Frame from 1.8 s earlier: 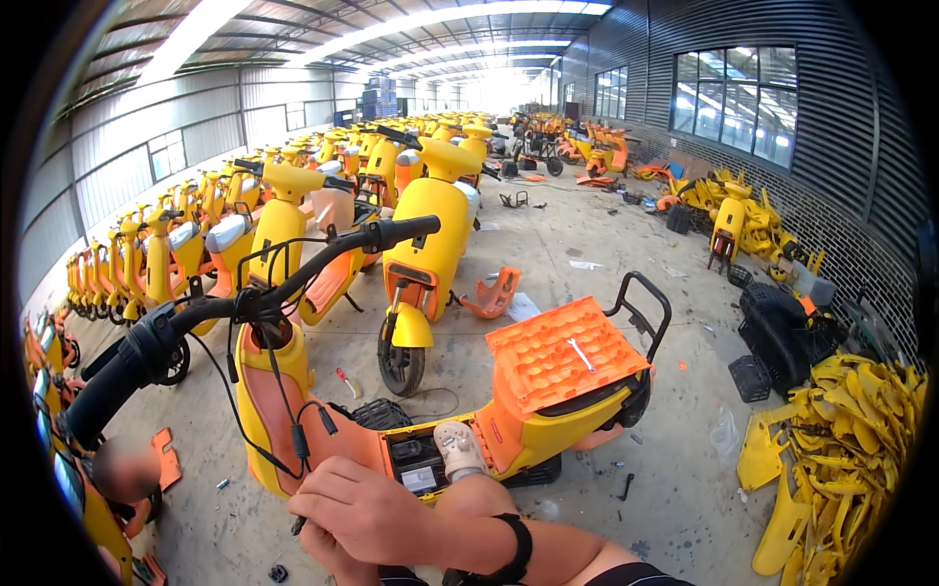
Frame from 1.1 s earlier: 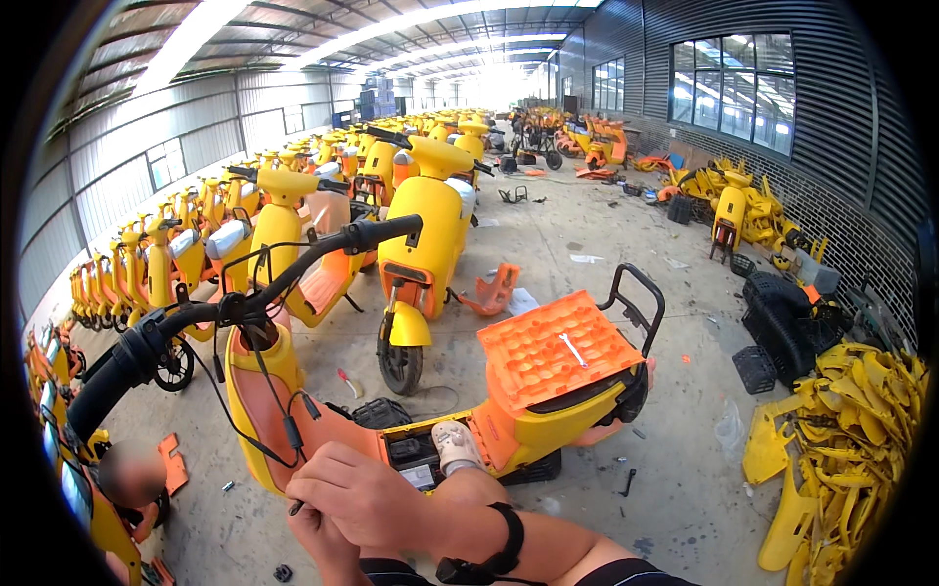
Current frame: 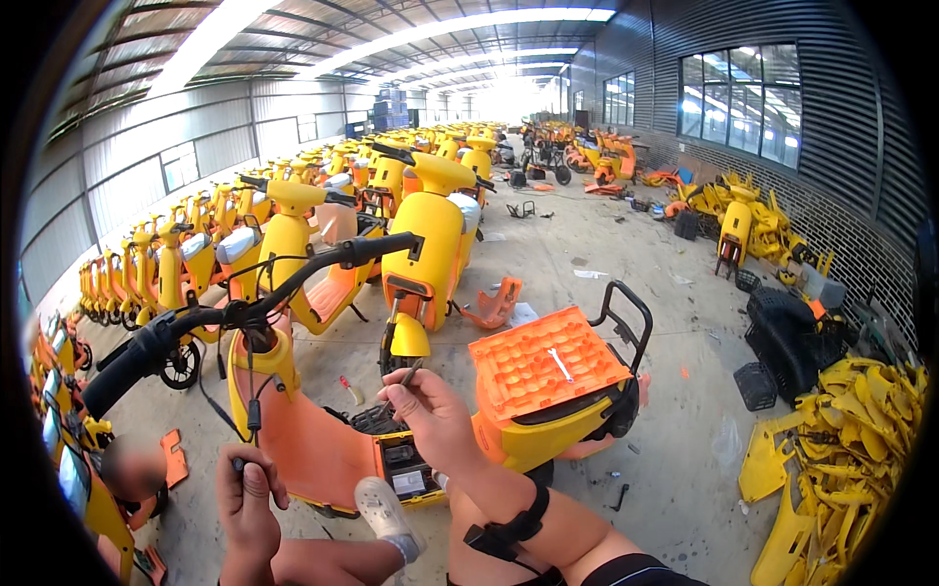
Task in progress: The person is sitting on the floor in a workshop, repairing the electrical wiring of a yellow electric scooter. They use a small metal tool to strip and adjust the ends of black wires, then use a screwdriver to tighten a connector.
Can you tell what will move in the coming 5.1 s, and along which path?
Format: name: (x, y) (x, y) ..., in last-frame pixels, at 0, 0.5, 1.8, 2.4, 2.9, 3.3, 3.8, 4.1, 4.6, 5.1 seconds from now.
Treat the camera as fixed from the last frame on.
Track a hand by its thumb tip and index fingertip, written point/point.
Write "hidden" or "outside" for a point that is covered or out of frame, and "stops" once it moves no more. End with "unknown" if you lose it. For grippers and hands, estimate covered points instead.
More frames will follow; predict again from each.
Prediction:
thin metal screwdriver bit: (406, 378) (356, 369) (405, 387) (387, 416) (381, 421) (383, 417) (391, 413) (384, 419) stops
black wire connector: (238, 464) (290, 432) (338, 437) (348, 435) (346, 434) (354, 427) (360, 424) (347, 431) stops
left hand: (251, 461)/(263, 464) (308, 434)/(319, 432) (353, 435)/(358, 427) (365, 435)/(368, 426) (362, 435)/(363, 428) (369, 433)/(368, 415) (372, 429)/(366, 415) (358, 430)/(355, 420) (355, 427)/(353, 420) (353, 423)/(351, 416)
right hand: (390, 392)/(384, 384) (347, 379)/(348, 366) (414, 392)/(405, 376) (379, 427)/(379, 409) (368, 437)/(368, 412) (368, 434)/(369, 407) (379, 426)/(381, 408) (369, 429)/(370, 413) (363, 429)/(365, 413) (361, 427)/(364, 409)

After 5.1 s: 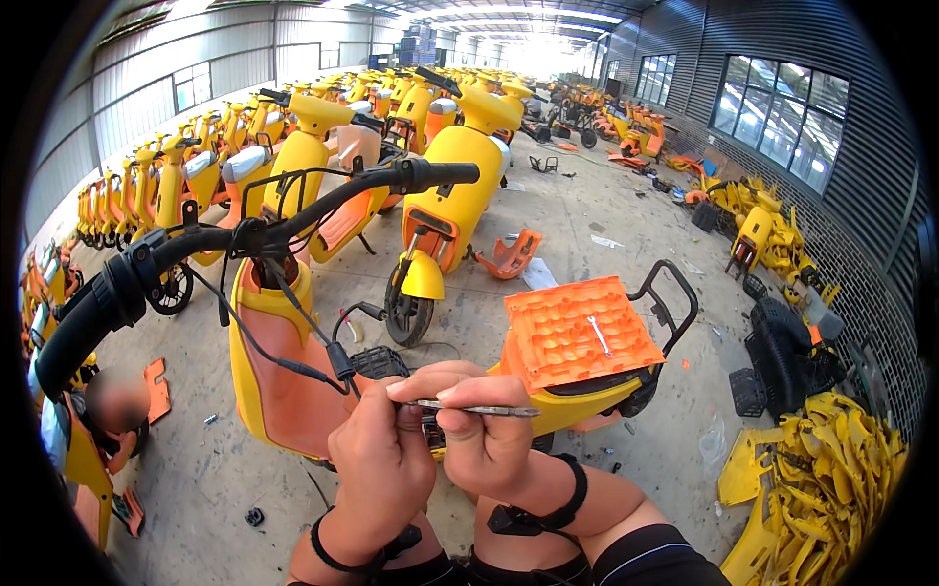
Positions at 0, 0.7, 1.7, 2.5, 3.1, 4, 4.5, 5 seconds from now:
thin metal screwdriver bit: (474, 409) (494, 372) (492, 388) (496, 394) (510, 422) (503, 421) (508, 432) (507, 422)
black wire connector: (398, 406) (414, 416) (408, 417) (408, 416) (411, 431) (404, 423) (405, 430) (412, 425)
left hand: (411, 398)/(410, 389) (430, 424)/(420, 393) (422, 425)/(413, 405) stops
right hand: (449, 418)/(450, 391) (491, 384)/(480, 366) (481, 401)/(471, 382) (487, 411)/(477, 389) (487, 452)/(481, 419) (475, 437)/(472, 412) (476, 448)/(477, 424) (486, 438)/(480, 413)

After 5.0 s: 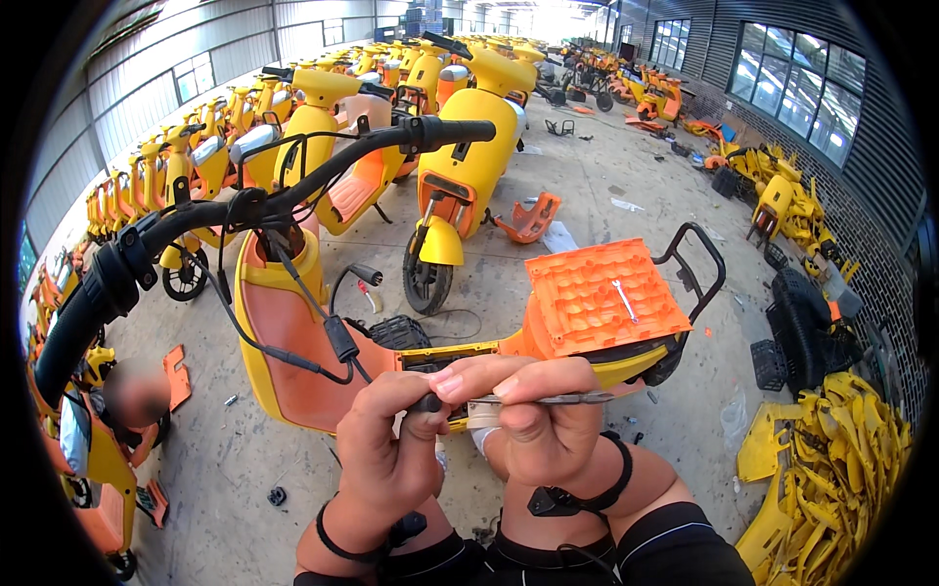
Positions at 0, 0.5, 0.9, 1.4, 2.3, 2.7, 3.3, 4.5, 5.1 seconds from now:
thin metal screwdriver bit: (534, 400) (531, 405) (530, 403) (527, 408) (501, 390) (505, 371) (501, 378) (493, 376) (479, 391)
black wire connector: (427, 403) (421, 398) (420, 401) (420, 403) (405, 388) (405, 380) (408, 389) (402, 384) (386, 394)
left hand: (437, 405)/(426, 387) (436, 400)/(424, 379) (435, 403)/(422, 384) (433, 407)/(422, 391) (417, 391)/(413, 377) (418, 388)/(414, 371) (424, 393)/(420, 374) (422, 383)/(417, 366) (410, 391)/(409, 374)
right hand: (509, 419)/(503, 390) (496, 421)/(497, 393) (505, 421)/(499, 391) (500, 424)/(497, 394) (477, 402)/(473, 380) (483, 389)/(478, 360) (477, 395)/(468, 369) (444, 396)/(440, 371) (430, 415)/(427, 391)

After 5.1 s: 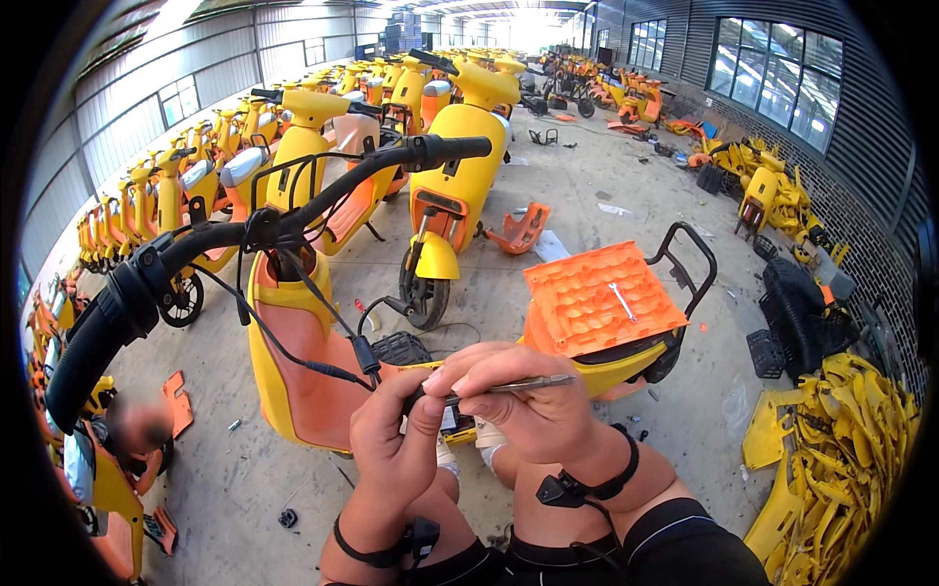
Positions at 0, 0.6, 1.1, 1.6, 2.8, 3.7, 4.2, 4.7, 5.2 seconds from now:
thin metal screwdriver bit: (511, 387) (521, 415) (527, 412) (551, 373) (536, 383) (520, 392) (524, 394) (525, 403) (522, 404)
black wire connector: (415, 400) (411, 418) (414, 416) (423, 408) (423, 408) (442, 396) (445, 395) (434, 402) (430, 403)
left hand: (439, 395)/(436, 379) (436, 412)/(429, 393) (439, 410)/(430, 389) (441, 411)/(435, 395) (421, 400)/(433, 405) (449, 405)/(455, 383) (452, 405)/(458, 382) (441, 404)/(447, 388) (437, 399)/(447, 387)
right hand: (467, 412)/(462, 391) (460, 429)/(456, 415) (464, 425)/(467, 410) (504, 389)/(503, 365) (491, 401)/(491, 377) (483, 417)/(490, 384) (484, 416)/(494, 386) (470, 425)/(478, 401) (465, 424)/(473, 404)

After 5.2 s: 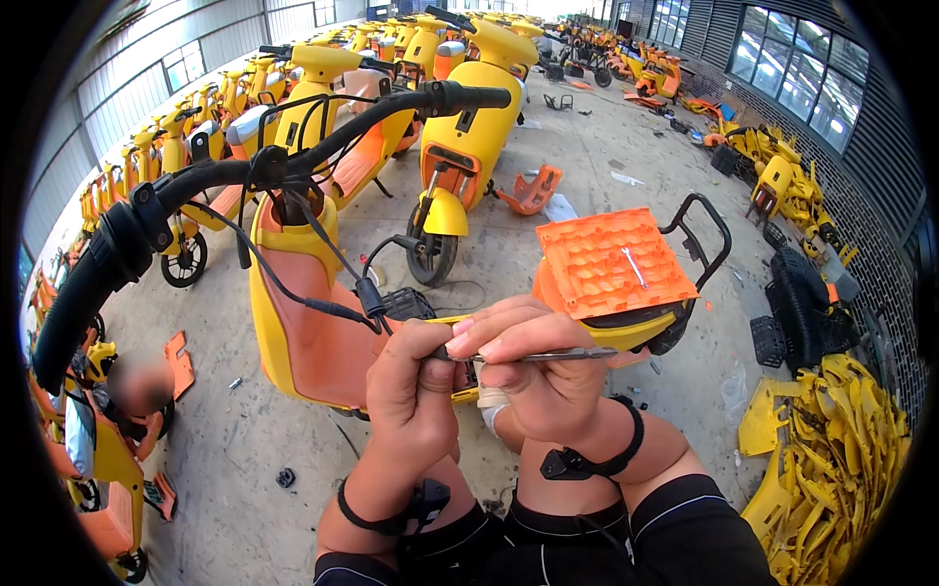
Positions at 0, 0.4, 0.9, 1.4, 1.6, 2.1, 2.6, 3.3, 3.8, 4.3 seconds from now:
thin metal screwdriver bit: (540, 356) (543, 329) (531, 308) (534, 311) stops
black wire connector: (439, 353) (444, 337) (443, 332) (441, 347) (441, 354) (439, 370) (431, 371) (446, 374) stops
left hand: (447, 349)/(458, 336) (453, 343)/(458, 324) (454, 343)/(449, 320) (438, 364)/(439, 372) (427, 367)/(439, 377) (442, 376)/(450, 371) (445, 375)/(446, 371) (464, 391)/(455, 366) (471, 400)/(468, 339) (467, 390)/(464, 348)
right hand: (477, 376)/(488, 354) (498, 358)/(495, 330) (512, 332)/(498, 310) (517, 332)/(506, 309) stops

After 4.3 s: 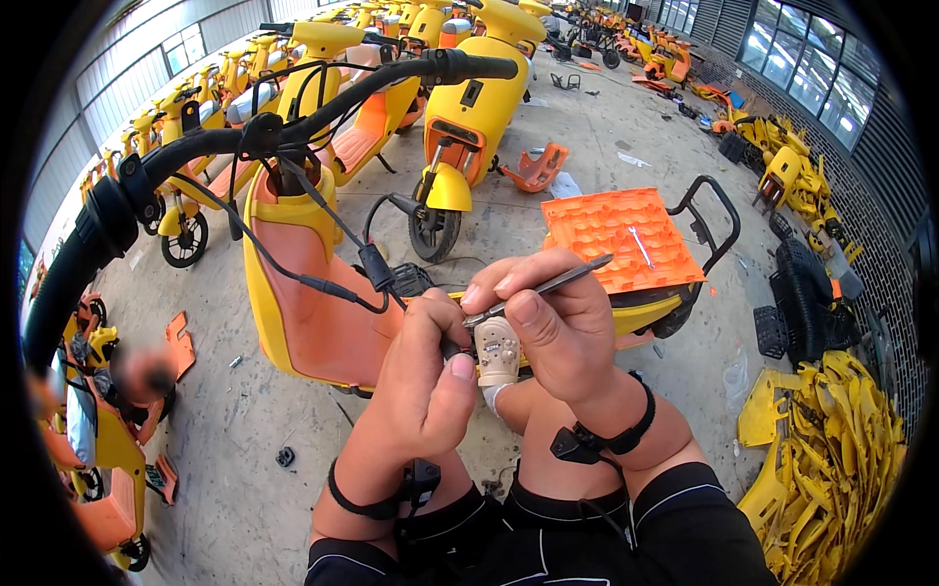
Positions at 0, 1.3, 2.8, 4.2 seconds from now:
black wire connector: (450, 350) (459, 351) (456, 336) (420, 302)
left hand: (466, 368)/(464, 323) (484, 362)/(480, 309) (489, 328)/(484, 306) (430, 316)/(427, 288)
right hand: (519, 310)/(508, 286) (519, 303)/(504, 283) (514, 301)/(503, 280) (524, 214)/(490, 225)

